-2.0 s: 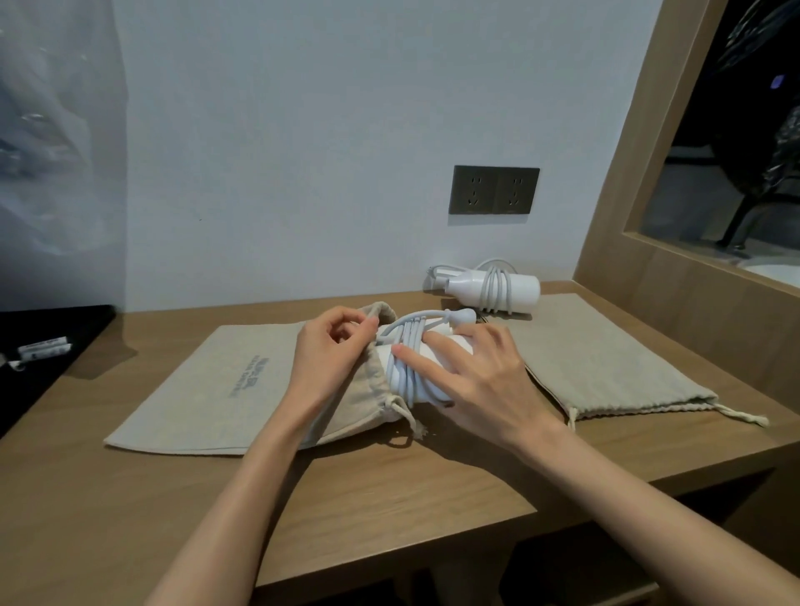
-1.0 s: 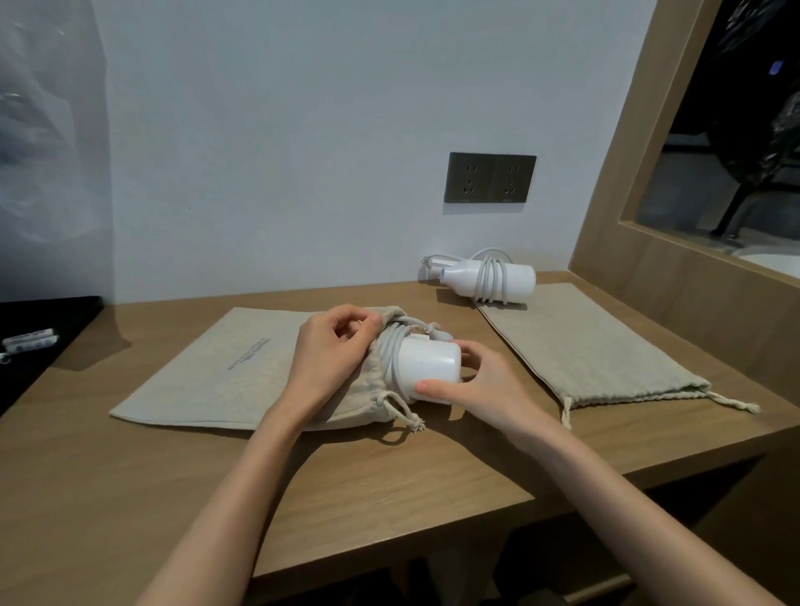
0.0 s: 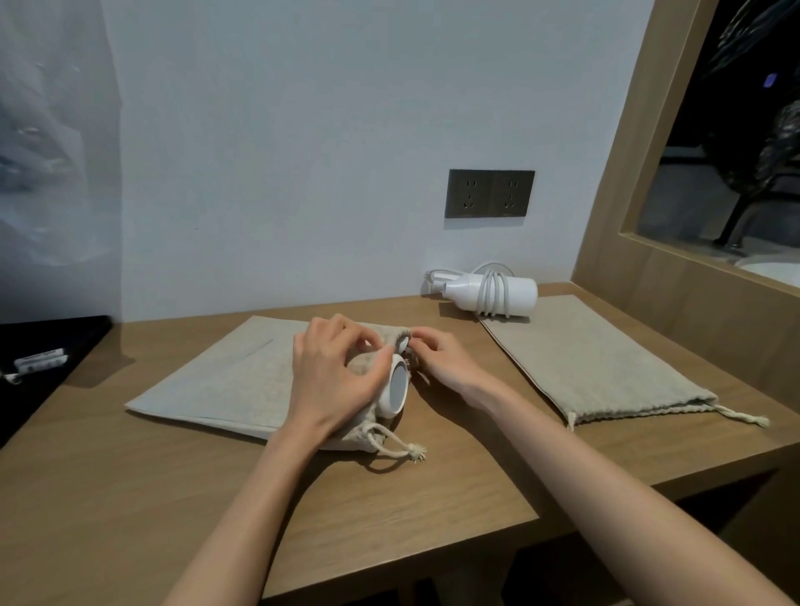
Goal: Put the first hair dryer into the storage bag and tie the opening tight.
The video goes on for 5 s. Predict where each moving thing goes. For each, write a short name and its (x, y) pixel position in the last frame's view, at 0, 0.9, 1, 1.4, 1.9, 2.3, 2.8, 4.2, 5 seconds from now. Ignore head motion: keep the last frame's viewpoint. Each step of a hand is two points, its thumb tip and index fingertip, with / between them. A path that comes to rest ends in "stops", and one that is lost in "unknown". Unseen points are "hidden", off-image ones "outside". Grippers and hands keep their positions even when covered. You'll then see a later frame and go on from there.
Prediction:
white hair dryer with wrapped cord: (392, 385) (404, 380) (404, 381) (427, 309) hidden hidden hidden hidden hidden
beige drawstring storage bag: (269, 379) (424, 346) (424, 345) (435, 340) (443, 324) (420, 281) (429, 378) (395, 335) (389, 329)
left hand: (394, 347)/(379, 348) (383, 385)/(366, 363) (384, 385)/(369, 381) (353, 279)/(356, 285) (334, 192)/(334, 179) (328, 205)/(327, 195) (390, 338)/(382, 358) (384, 386)/(364, 379) (308, 373)/(310, 382)
right hand: (411, 343)/(395, 335) (471, 398)/(494, 394) (480, 399)/(490, 388) (526, 270)/(511, 265) (546, 188)/(544, 178) (515, 207)/(506, 201) (548, 300)/(535, 325) (475, 372)/(464, 352) (343, 380)/(346, 379)

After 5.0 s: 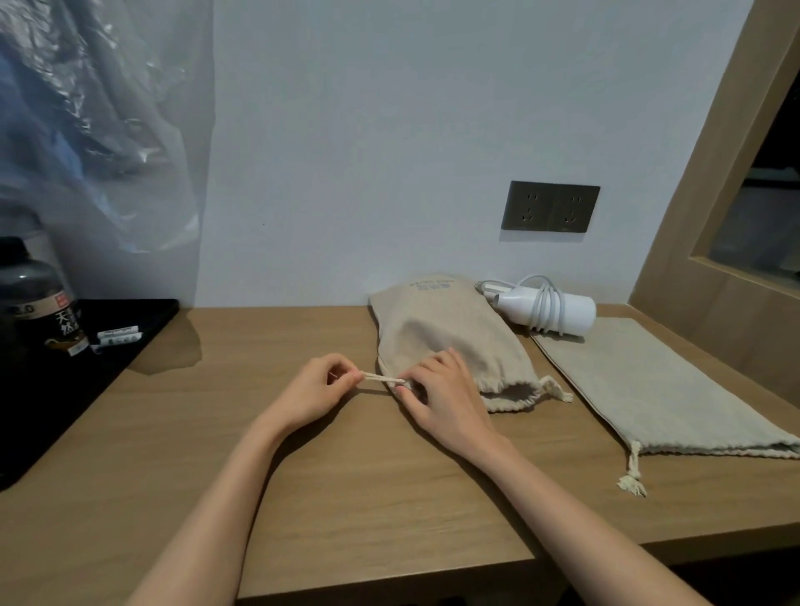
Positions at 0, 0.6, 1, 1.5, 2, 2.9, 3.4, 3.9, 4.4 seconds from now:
left hand: (361, 371)/(362, 380) (313, 343)/(319, 371) (367, 352)/(369, 349) (542, 407)/(546, 392) (483, 398)/(477, 398) (455, 388)/(444, 384) (392, 393)/(383, 359) (393, 377)/(381, 393) (373, 377)/(366, 398)
right hand: (396, 382)/(397, 381) (448, 382)/(446, 382) (547, 371)/(538, 353) (555, 400)/(548, 402) (557, 402)/(559, 406) (574, 399)/(574, 404) (567, 412)/(564, 395) (454, 388)/(454, 392) (513, 385)/(515, 391)

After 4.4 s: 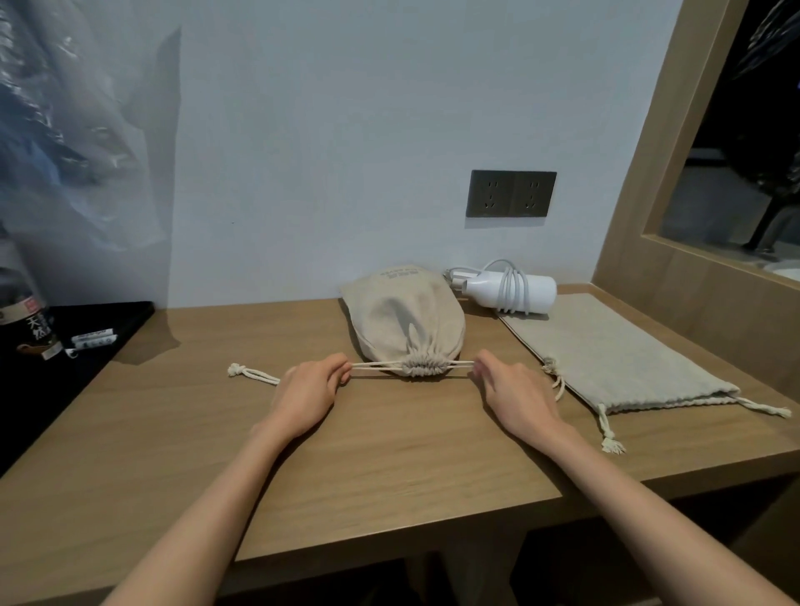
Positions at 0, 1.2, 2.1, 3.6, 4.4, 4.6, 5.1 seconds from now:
left hand: (344, 363)/(337, 383) (400, 341)/(368, 373) (377, 362)/(366, 384) (351, 353)/(374, 317) (414, 316)/(426, 306) (420, 321)/(433, 310) (419, 338)/(440, 316)
right hand: (475, 361)/(478, 367) (445, 349)/(477, 388) (455, 363)/(473, 386) (436, 328)/(434, 340) (407, 365)/(398, 365) (400, 364)/(398, 375) (408, 373)/(401, 388)

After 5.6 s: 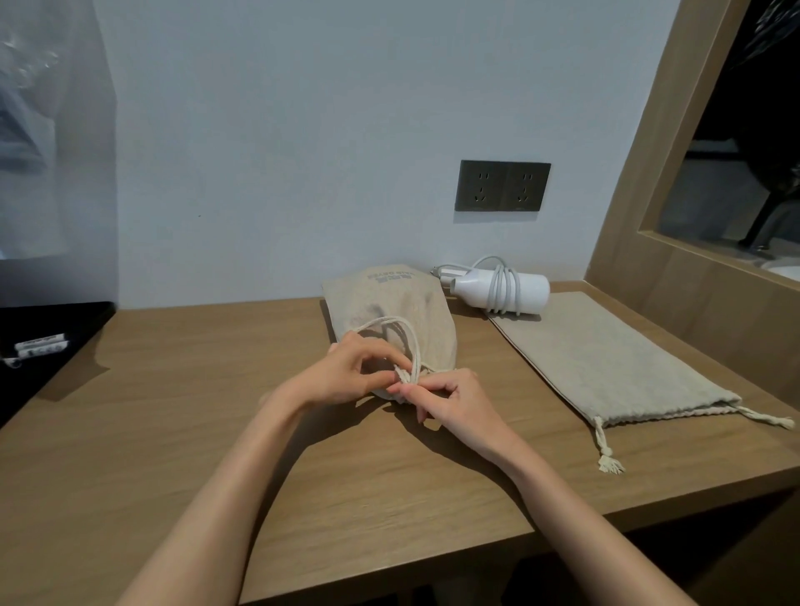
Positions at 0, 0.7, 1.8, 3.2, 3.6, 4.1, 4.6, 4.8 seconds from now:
left hand: (403, 377)/(416, 372) (412, 345)/(387, 375) (413, 362)/(427, 361) (397, 363)/(395, 368) (405, 344)/(424, 349) (404, 351)/(403, 372) (408, 356)/(407, 375) (410, 353)/(416, 374)
right hand: (398, 385)/(393, 403) (428, 352)/(415, 356) (428, 370)/(423, 364) (468, 351)/(457, 347) (472, 341)/(460, 340) (490, 349)/(488, 352) (464, 341)/(455, 365) (438, 354)/(427, 371)

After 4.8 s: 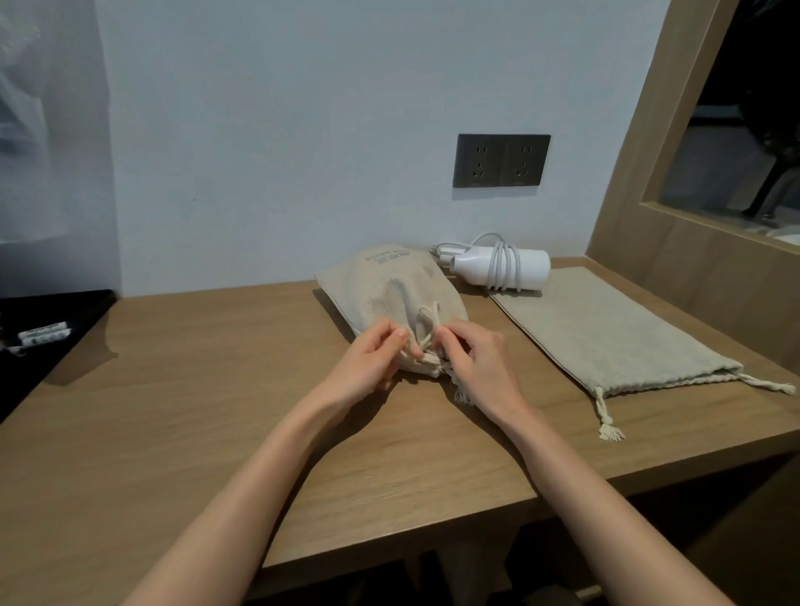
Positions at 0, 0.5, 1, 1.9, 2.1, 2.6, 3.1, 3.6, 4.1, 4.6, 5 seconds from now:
left hand: (410, 329)/(416, 350) (412, 331)/(422, 337) (405, 334)/(404, 347) (431, 374)/(430, 385) (428, 369)/(417, 390) (458, 330)/(477, 322) (456, 326)/(464, 321) (457, 341)/(470, 340) (456, 340)/(463, 341) (435, 330)/(426, 330) (439, 343)/(432, 341)
right hand: (437, 330)/(427, 347) (413, 361)/(411, 365) (437, 339)/(444, 368) (457, 341)/(450, 343) (464, 355)/(464, 344) (474, 352)/(474, 344) (464, 339)/(469, 328) (460, 346)/(471, 336) (462, 350)/(466, 337) (474, 339)/(476, 335) (469, 340)/(469, 338)

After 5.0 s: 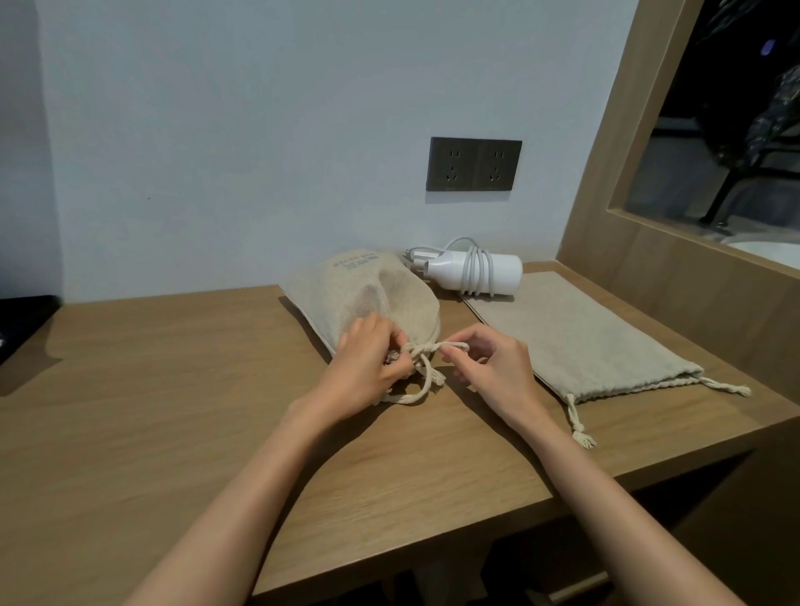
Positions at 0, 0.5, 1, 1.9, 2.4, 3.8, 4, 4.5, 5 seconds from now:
beige drawstring storage bag: (366, 300) (366, 300) (364, 299) (363, 305) (365, 308) (366, 319) (362, 311) (321, 305) (319, 306)
left hand: (412, 351)/(405, 350) (409, 328)/(410, 332) (411, 335)/(410, 334) (405, 347)/(381, 347) (395, 342)/(382, 376) (366, 334)/(355, 298) (371, 336)/(362, 295) (314, 327)/(310, 291) (323, 307)/(332, 268)
right hand: (442, 348)/(443, 346) (443, 349)/(440, 347) (457, 344)/(453, 344) (452, 367)/(448, 363) (452, 359)/(454, 363) (418, 334)/(419, 302) (394, 334)/(398, 302) (343, 331)/(343, 294) (394, 332)/(382, 304)

